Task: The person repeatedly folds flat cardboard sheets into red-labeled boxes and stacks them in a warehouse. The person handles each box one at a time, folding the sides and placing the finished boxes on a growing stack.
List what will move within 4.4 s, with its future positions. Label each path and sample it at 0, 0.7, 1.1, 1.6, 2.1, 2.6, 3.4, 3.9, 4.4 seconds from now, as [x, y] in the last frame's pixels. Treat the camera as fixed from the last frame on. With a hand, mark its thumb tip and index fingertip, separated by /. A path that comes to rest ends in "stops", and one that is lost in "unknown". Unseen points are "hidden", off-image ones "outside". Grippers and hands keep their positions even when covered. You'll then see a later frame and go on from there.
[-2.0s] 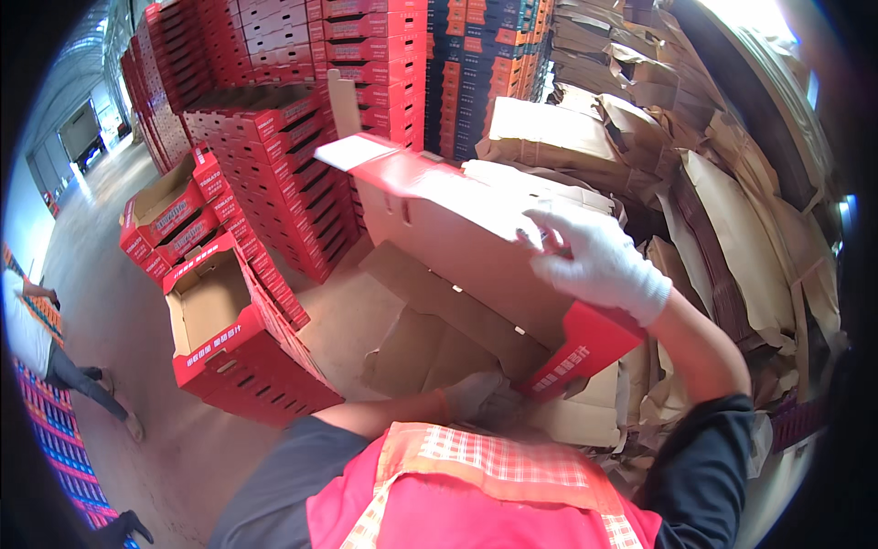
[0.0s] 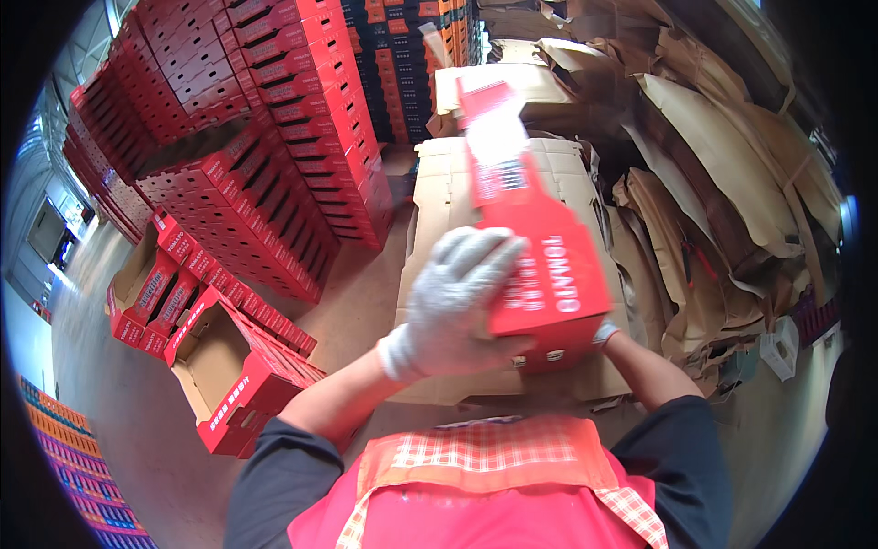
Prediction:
red cardboard tomato box: [528, 240] [538, 193] [512, 191] [539, 189] [517, 191] [512, 288] [526, 322] [525, 281] [558, 217]
left hand: [517, 338]/[510, 242] [630, 315]/[546, 203] [618, 309]/[539, 213] [631, 307]/[578, 219] [578, 318]/[526, 232] [394, 298]/[401, 255] [413, 442]/[449, 392] [441, 296]/[436, 276] [497, 329]/[515, 329]
right hand: [562, 298]/[564, 288] [572, 238]/[584, 226] [527, 191]/[520, 172] [568, 223]/[573, 205] [493, 122]/[500, 131] [612, 276]/[598, 265] [612, 461]/[584, 409] [597, 309]/[605, 277] [623, 203]/[598, 154]

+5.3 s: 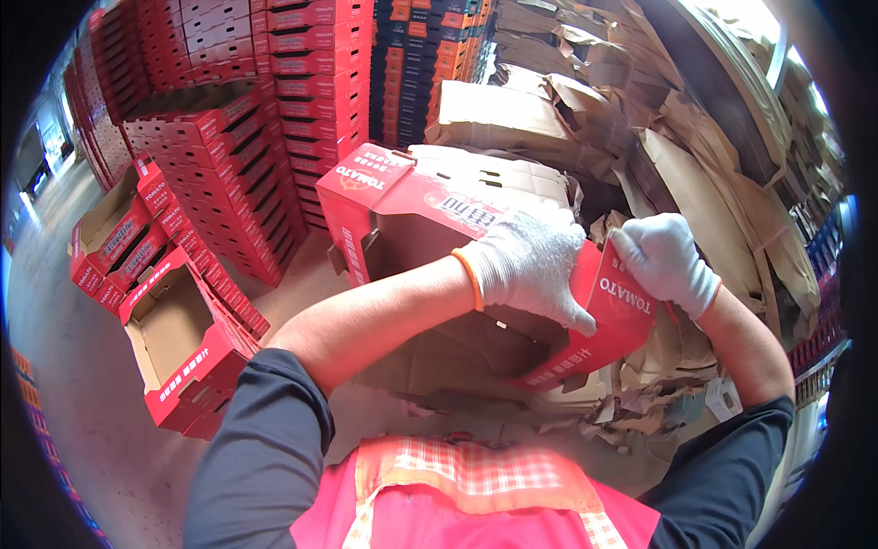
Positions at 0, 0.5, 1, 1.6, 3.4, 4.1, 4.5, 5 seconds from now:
red cardboard tomato box: [473, 268] [476, 283] [495, 256] [581, 230] [155, 319] [165, 318] stops
red cardboard tomato box: [494, 181] [494, 181] [494, 181] [494, 181] [494, 181] [494, 181] [507, 257] [509, 260]
left hand: [583, 325]/[553, 259] [538, 198]/[533, 152] [484, 380]/[502, 261] [631, 347]/[625, 244] [229, 401]/[214, 388] [340, 334]/[323, 297] [389, 249]/[378, 254] [369, 254]/[330, 244]
right hand: [612, 237]/[626, 248] [533, 261]/[528, 210] [546, 306]/[542, 315] [605, 278]/[617, 254] [195, 378]/[161, 342] [466, 326]/[472, 308] [561, 303]/[580, 299] [552, 313]/[579, 297]

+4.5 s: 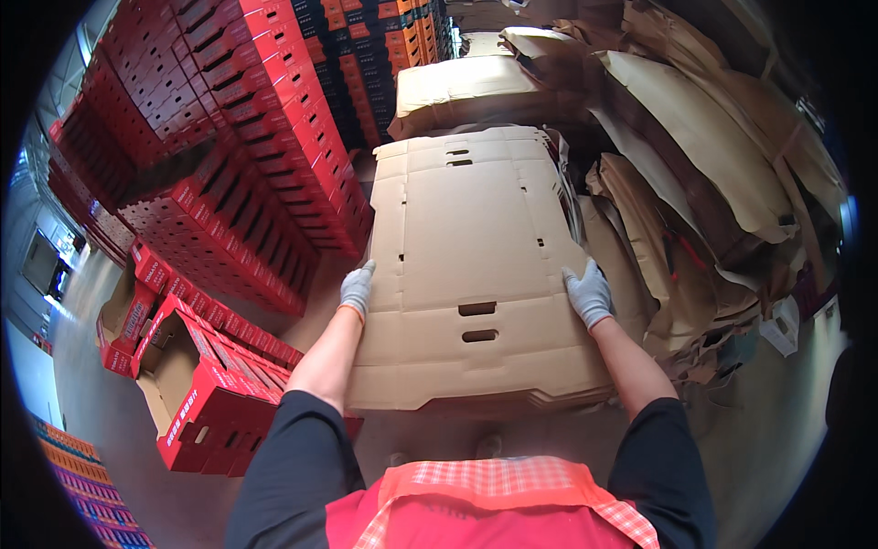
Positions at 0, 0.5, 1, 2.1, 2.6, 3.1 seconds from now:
red cardboard tomato box: [469, 247] [455, 258] [468, 265] [455, 289] [450, 281] [470, 263]
left hand: [374, 261]/[369, 267] [354, 272]/[319, 271] [349, 274]/[367, 275] [402, 335]/[394, 323] [400, 357]/[398, 345] [383, 294]/[386, 279]
right hand: [567, 273]/[588, 262] [554, 289]/[584, 262] [593, 268]/[587, 269] [552, 336]/[553, 323] [535, 364]/[531, 349] [566, 263]/[563, 268]

